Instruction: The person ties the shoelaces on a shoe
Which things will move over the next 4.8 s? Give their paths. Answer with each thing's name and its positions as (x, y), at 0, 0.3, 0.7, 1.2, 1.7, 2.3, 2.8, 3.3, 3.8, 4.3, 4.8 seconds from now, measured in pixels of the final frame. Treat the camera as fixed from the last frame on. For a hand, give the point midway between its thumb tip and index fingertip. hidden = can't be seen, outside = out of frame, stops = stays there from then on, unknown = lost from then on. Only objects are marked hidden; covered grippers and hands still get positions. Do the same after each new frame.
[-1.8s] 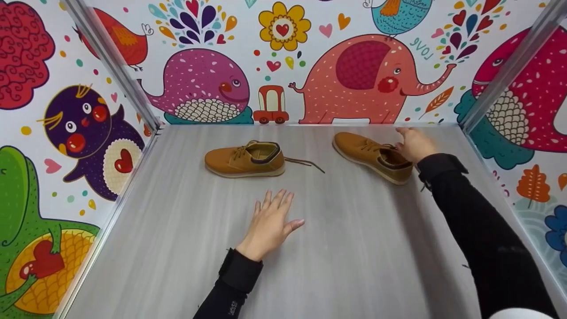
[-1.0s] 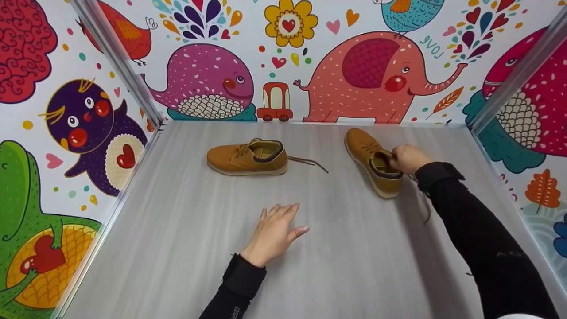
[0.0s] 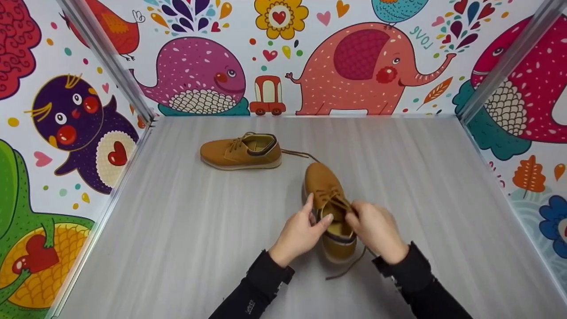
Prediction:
tan leather shoe: (330, 211) (328, 225) stops
brown shoelace: (335, 200) (332, 214) (332, 216) (335, 220) (330, 211) (328, 214) (333, 211) (337, 211) (336, 212) (335, 206) (318, 208)
left hand: (321, 208) (316, 222) (318, 222) (326, 224) (305, 203) (285, 174) (345, 163) (349, 178) (301, 193) (287, 213) (303, 221)
right hand: (352, 219) (346, 236) (342, 237) (347, 240) (353, 239) (361, 239) (367, 237) (374, 239) (382, 232) (347, 188) (305, 188)

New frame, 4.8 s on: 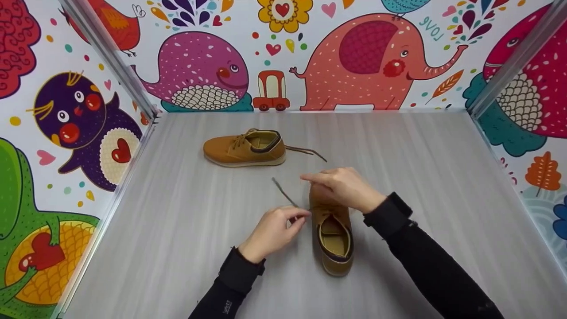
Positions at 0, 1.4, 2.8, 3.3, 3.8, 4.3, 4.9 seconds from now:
brown shoelace: (322, 208) (340, 208) stops
left hand: (307, 220) (320, 213) (330, 211) (330, 209) (327, 212) stops
right hand: (309, 187) (421, 189) (354, 225) (343, 225) (344, 219) (342, 218) (361, 223)

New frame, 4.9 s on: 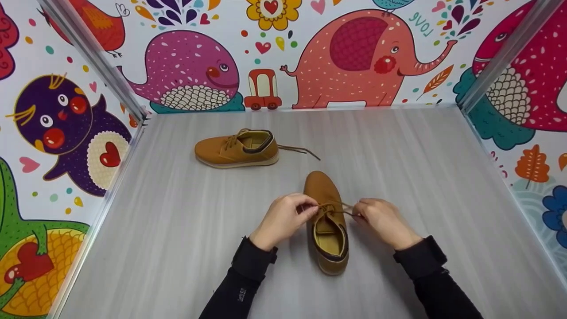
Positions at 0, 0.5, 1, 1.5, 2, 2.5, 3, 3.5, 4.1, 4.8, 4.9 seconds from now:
left hand: (317, 212) (309, 211) (305, 216) (314, 218) (304, 215) (293, 218) (294, 206) (313, 176) (314, 199) (307, 208) (307, 205)
right hand: (356, 221) (415, 206) (359, 214) (339, 218) (358, 204) (367, 214) (366, 218) (361, 215) (363, 203) (378, 200) (378, 198)

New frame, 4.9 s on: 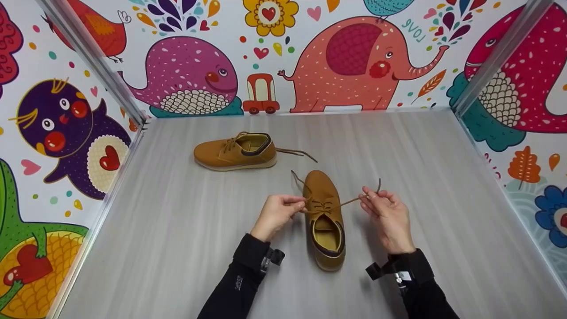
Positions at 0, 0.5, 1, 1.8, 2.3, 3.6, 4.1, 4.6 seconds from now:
brown shoelace: (324, 209) (322, 203) (312, 201) (307, 202) (308, 197) (314, 210) stops
left hand: (305, 206) (314, 198) (310, 202) (311, 202) (303, 195) (303, 234) (295, 237) (291, 204)
right hand: (374, 198) (332, 170) (295, 180) (309, 218) (314, 209) (319, 193) stops

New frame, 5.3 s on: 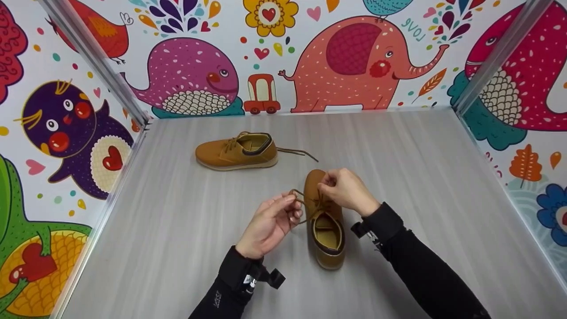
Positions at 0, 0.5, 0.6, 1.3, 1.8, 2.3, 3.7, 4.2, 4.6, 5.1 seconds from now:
left hand: (295, 202) (302, 207) (303, 209) (302, 210) (310, 210) (312, 205) (316, 205) (314, 206) (315, 207) (317, 209)
right hand: (320, 191) (321, 192) (321, 192) (320, 193) (319, 194) (320, 194) (321, 216) (322, 221) (327, 210) (321, 208)

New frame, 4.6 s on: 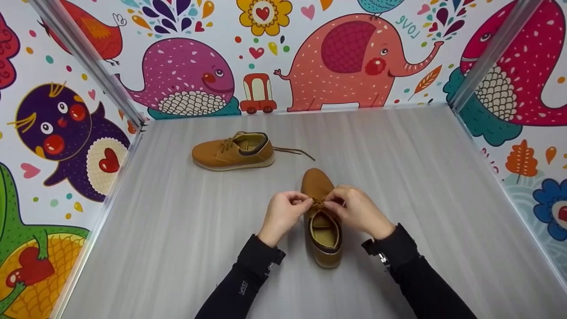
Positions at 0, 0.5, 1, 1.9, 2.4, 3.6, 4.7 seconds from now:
left hand: (312, 205) (314, 208) (318, 214) (315, 214) (318, 215) (316, 205) (299, 206)
right hand: (324, 209) (318, 207) (320, 208) (319, 211) (324, 209) (324, 207) (337, 212)

